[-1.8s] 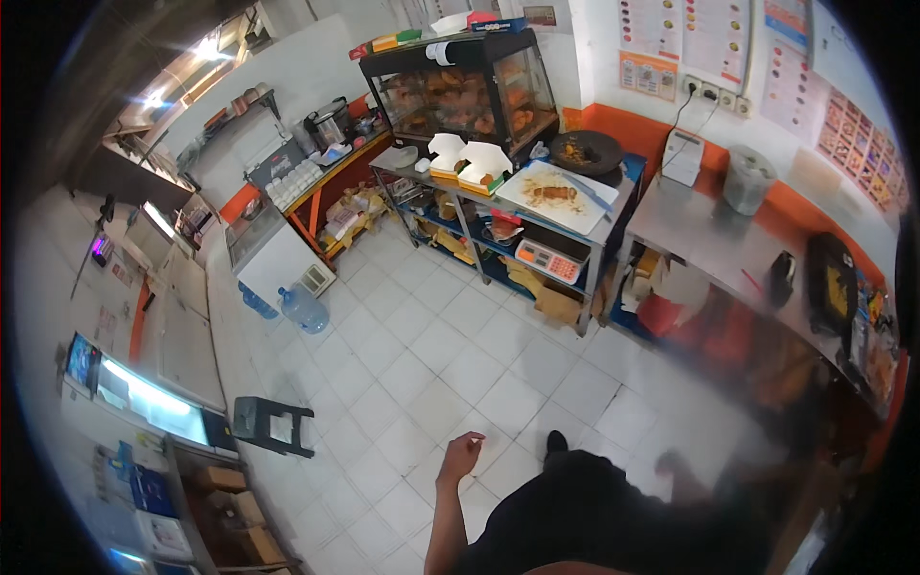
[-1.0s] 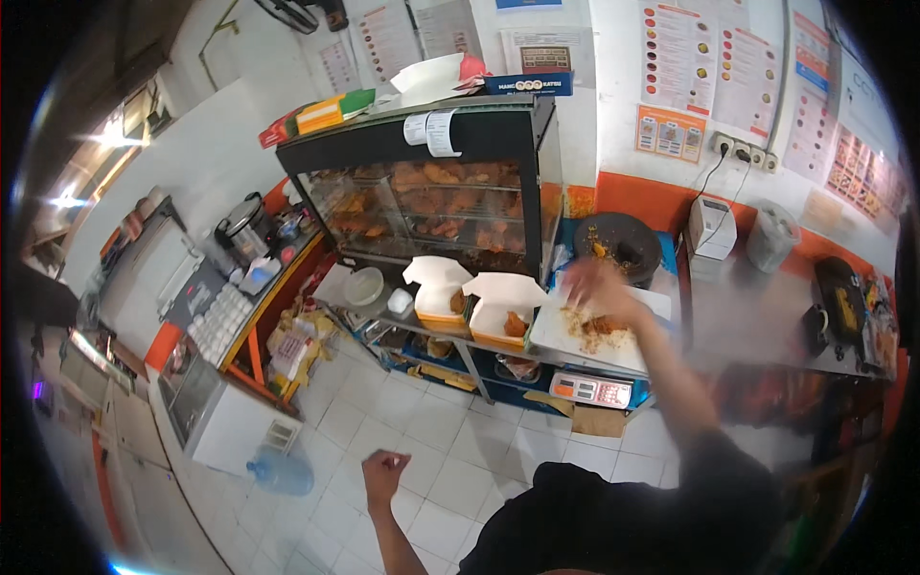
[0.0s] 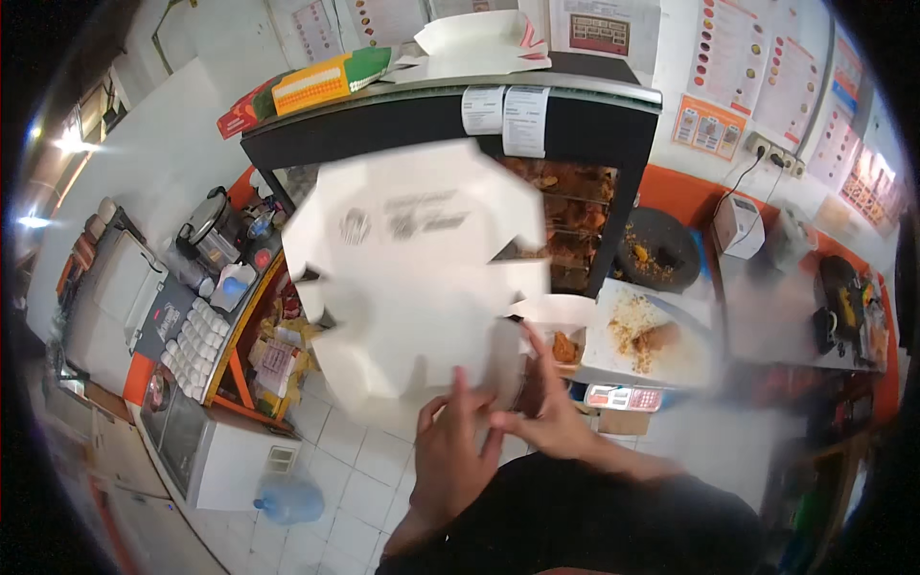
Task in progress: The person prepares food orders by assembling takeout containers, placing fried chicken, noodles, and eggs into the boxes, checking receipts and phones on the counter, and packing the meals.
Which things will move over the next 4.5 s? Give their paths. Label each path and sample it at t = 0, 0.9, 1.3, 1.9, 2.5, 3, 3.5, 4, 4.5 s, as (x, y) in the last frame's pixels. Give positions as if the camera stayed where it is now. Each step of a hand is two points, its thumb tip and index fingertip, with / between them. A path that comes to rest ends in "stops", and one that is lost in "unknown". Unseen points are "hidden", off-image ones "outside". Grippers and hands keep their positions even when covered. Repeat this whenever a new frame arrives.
blue takeout box: (417, 287) (346, 507) (358, 422) (337, 375) (273, 298) (257, 283) (355, 295) (396, 299) (388, 300)
wrapped white rice ball: (414, 324) (414, 324) (414, 324) (414, 324) (414, 324) (414, 324) (407, 343) (388, 303) (389, 311)
left hand: (509, 427)/(483, 374) (325, 489)/(312, 466) (337, 449)/(343, 430) (350, 357)/(361, 359) (307, 327)/(310, 320) (257, 327)/(262, 324) (333, 317)/(334, 318) (364, 326)/(377, 317) (365, 340)/(373, 326)
right hand: (491, 414)/(530, 317) (369, 518)/(339, 486) (392, 385)/(394, 390) (382, 374)/(364, 358) (431, 341)/(433, 329) (373, 318)/(386, 308) (407, 350)/(424, 335) (384, 314)/(405, 301) (388, 337)/(395, 330)

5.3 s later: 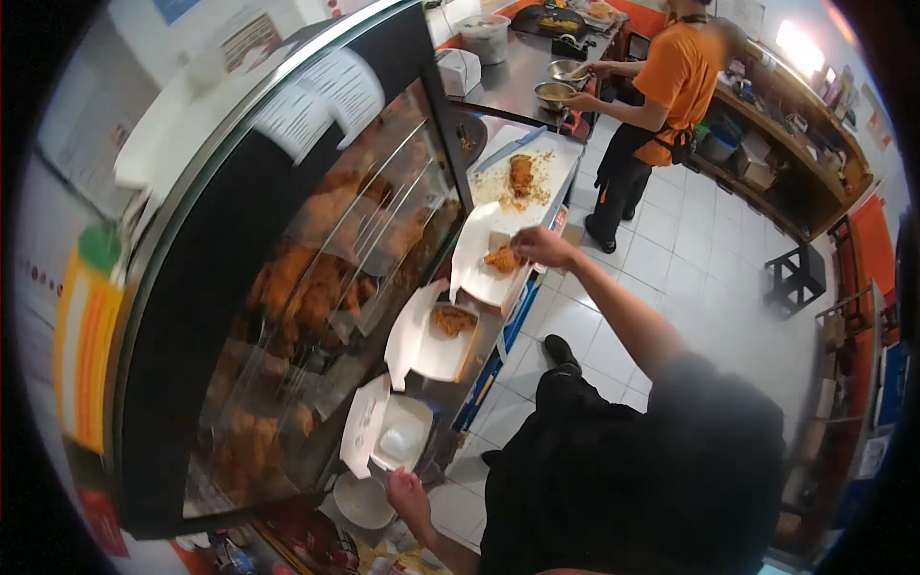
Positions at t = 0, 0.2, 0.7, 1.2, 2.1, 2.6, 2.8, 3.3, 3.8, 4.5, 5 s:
sliced fried chicken cutlet: (520, 174) (520, 174) (520, 174) (520, 174) (520, 174) (520, 174) (520, 174) (520, 174) (520, 174) (520, 177) (522, 199)
clear plastic glove: hidden hidden (419, 204) (496, 169) (549, 133) (547, 136) (549, 165) (558, 168) (585, 169) (537, 159) (527, 185)
left hand: (413, 473)/(403, 465) (432, 459)/(422, 452) (502, 443)/(479, 444) (507, 192)/(488, 185) (557, 143)/(554, 135) (579, 159)/(578, 151) (580, 173)/(575, 170) (582, 180)/(579, 179) (598, 178)/(592, 179) (578, 211)/(565, 197) (559, 278)/(538, 273)
right hand: (515, 247)/(512, 246) (500, 171)/(499, 173) (428, 211)/(422, 216) (516, 176)/(492, 156) (568, 147)/(559, 137) (565, 119)/(525, 134) (549, 151)/(518, 168) (557, 151)/(530, 178) (582, 138)/(549, 154) (519, 169)/(512, 144) (517, 200)/(505, 189)

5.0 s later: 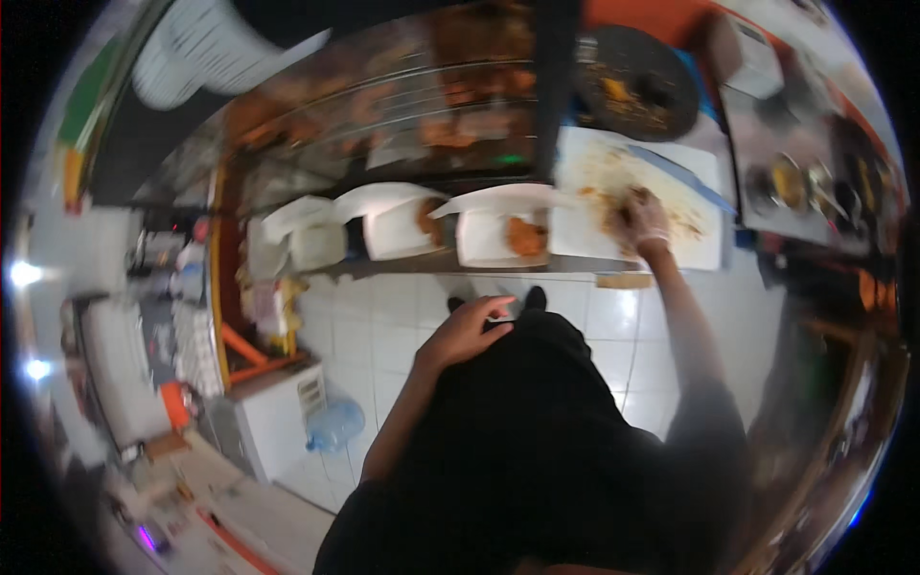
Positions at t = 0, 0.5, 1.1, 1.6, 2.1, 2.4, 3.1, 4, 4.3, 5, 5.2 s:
sliced fried chicken cutlet: (628, 218) (625, 210) (350, 234) (334, 240) stops
short paper receipt: (162, 75) (162, 75) (162, 75) (162, 75) (162, 75) (162, 75) (162, 75) (245, 215) (309, 247) (318, 254) (318, 254)
clear plastic glove: (645, 217) (643, 211) (344, 257) (333, 275) (403, 250) (454, 261) (589, 221) (610, 173) hidden hidden hidden
left hand: (507, 325)/(509, 294) (429, 339)/(427, 313) (338, 363)/(332, 347) (335, 373)/(328, 355) (382, 304)/(358, 272) (419, 272)/(408, 242) (568, 235)/(566, 186) (247, 235)/(246, 225) (319, 265)/(320, 261) (300, 259)/(292, 251) (297, 259)/(290, 253)
right hand: (620, 213)/(628, 191) (625, 198)/(639, 180) (337, 256)/(332, 224) (333, 268)/(333, 251) (411, 202)/(442, 173) (455, 218)/(478, 182) (615, 229)/(622, 205) (640, 201)/(647, 184) (642, 221)/(646, 205) (443, 146)/(457, 120) (323, 47)/(352, 3)

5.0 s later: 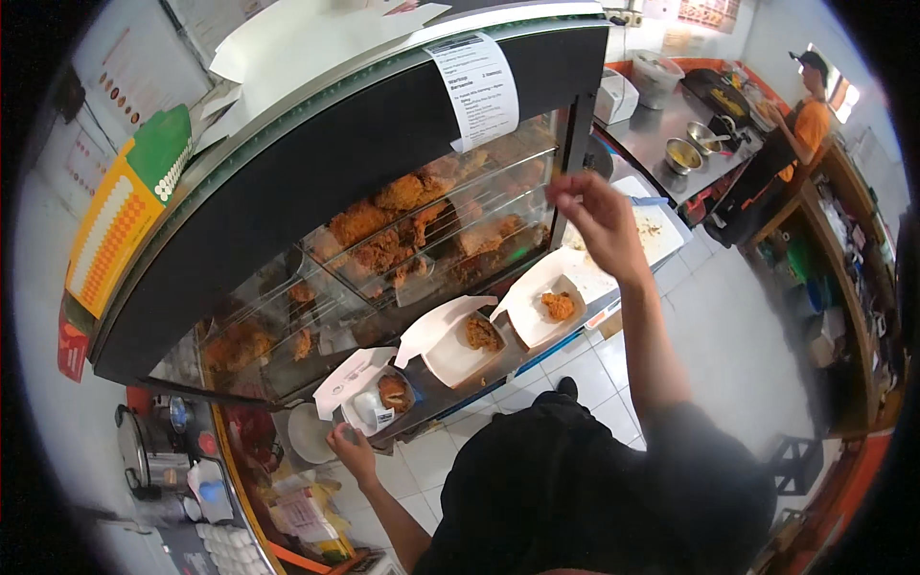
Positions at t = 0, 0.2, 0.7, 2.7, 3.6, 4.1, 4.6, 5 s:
orange takeout box with brown fried chicken: (456, 342) (456, 342) (456, 342) (667, 148) (640, 125) (645, 130) (659, 111) (659, 111)
orange takeout box with golden fried chicken: (545, 302) (545, 302) (545, 302) (766, 195) (687, 109) stops
long paper receipt: (476, 91) (476, 91) (565, 237) (784, 248) (710, 142) (713, 133) (714, 123) (725, 113)
left hand: (357, 428)/(346, 424) (355, 429)/(344, 426) (437, 409)/(429, 398) (647, 139)/(639, 143) (625, 122)/(618, 123) (636, 136)/(627, 137) (697, 118)/(691, 117) (707, 100)/(704, 98)
right hand: (561, 195)/(554, 184) (549, 120)/(543, 102) (591, 227)/(585, 219) (779, 224)/(778, 234) (700, 127)/(701, 132) (706, 125)/(705, 125) (708, 117)/(705, 116) (733, 119)/(722, 108)

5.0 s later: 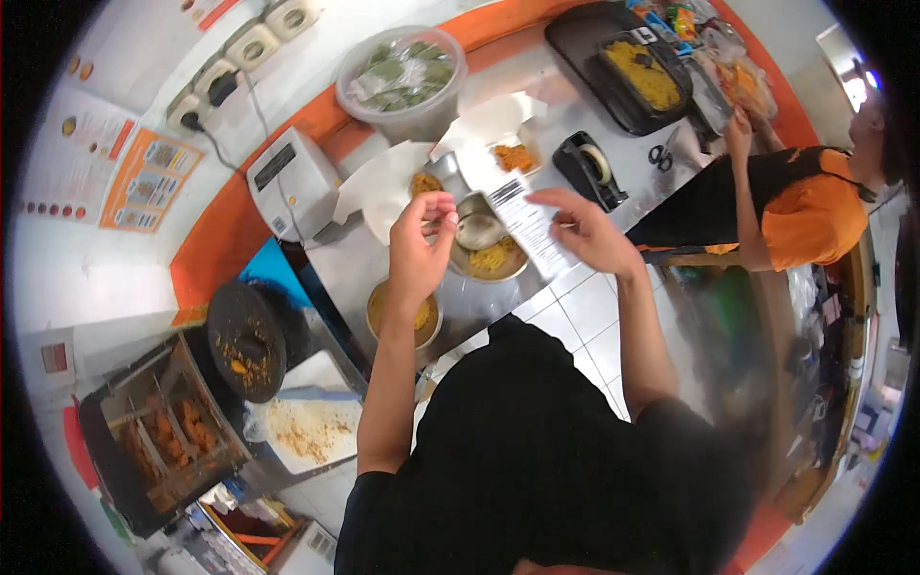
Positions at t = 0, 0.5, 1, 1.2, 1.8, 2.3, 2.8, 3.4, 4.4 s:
blue takeout box: hidden hidden hidden hidden hidden (223, 486) (223, 486) (223, 486) (247, 492)
sliced fried chicken cutlet: hidden hidden hidden hidden hidden (229, 490) (229, 490) (229, 490) (263, 492)
short paper receipt: hidden hidden hidden hidden hidden hidden hidden (226, 484) outside
long paper receipt: (529, 227) (534, 205) (535, 197) (534, 195) hidden hidden hidden hidden hidden
left hand: (458, 212)/(455, 199) (518, 193)/(521, 189) (515, 191)/(521, 179) (512, 193)/(519, 179) (349, 387)/(346, 383) (427, 528)/(427, 525) (335, 551)/(336, 548) (228, 508)/(226, 504) (235, 497)/(235, 490)
right hand: (560, 230)/(533, 200) (562, 197)/(548, 169) (542, 181)/(544, 173) (547, 184)/(549, 181) (521, 189)/(528, 190) (326, 495)/(325, 494) (279, 494)/(281, 491) (233, 491)/(230, 488) outside

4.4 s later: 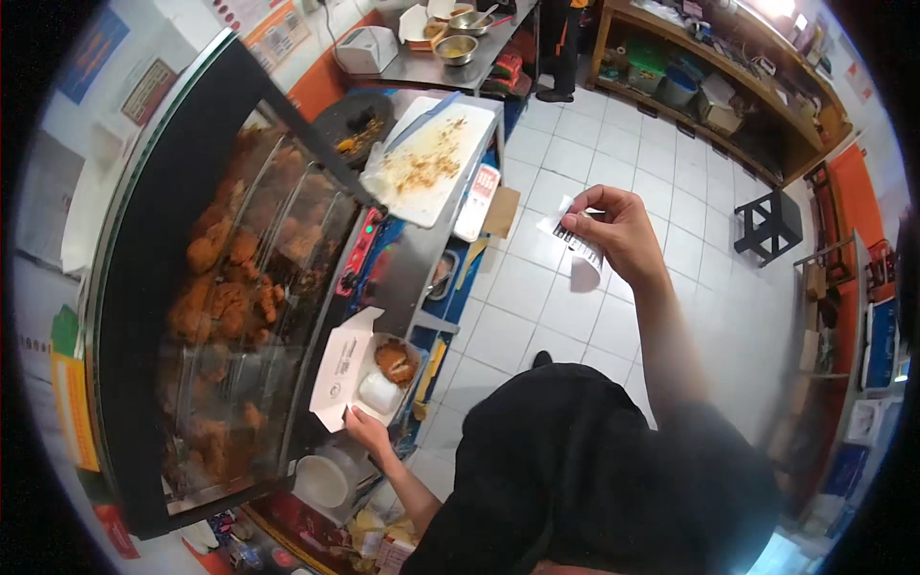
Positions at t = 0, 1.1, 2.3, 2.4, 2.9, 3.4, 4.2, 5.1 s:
blue takeout box: (371, 374) (421, 96) (413, 68) stops
wrapped white rice ball: (378, 391) (422, 111) (413, 85) (412, 83) (411, 83) (411, 83) (411, 83) hidden
sliced fried chicken cutlet: (395, 361) (442, 97) (425, 72) (424, 71) (423, 70) (423, 70) (423, 70) hidden
short paper receipt: (576, 244) (498, 18) (450, 84) (448, 83) (446, 76) (446, 76) (446, 76) hidden
left hand: (352, 404)/(352, 401) (396, 121)/(395, 126) (397, 92)/(395, 96) (398, 90)/(395, 94) (420, 91)/(415, 96) (425, 107)/(424, 112) (471, 112)/(472, 115) (591, 136)/(587, 140)
right hand: (562, 218)/(564, 206) (516, 30)/(493, 8) (455, 82)/(447, 81) (454, 79)/(448, 79) outside (387, 7)/(390, 4) (606, 135)/(616, 138) (662, 70)/(660, 72)

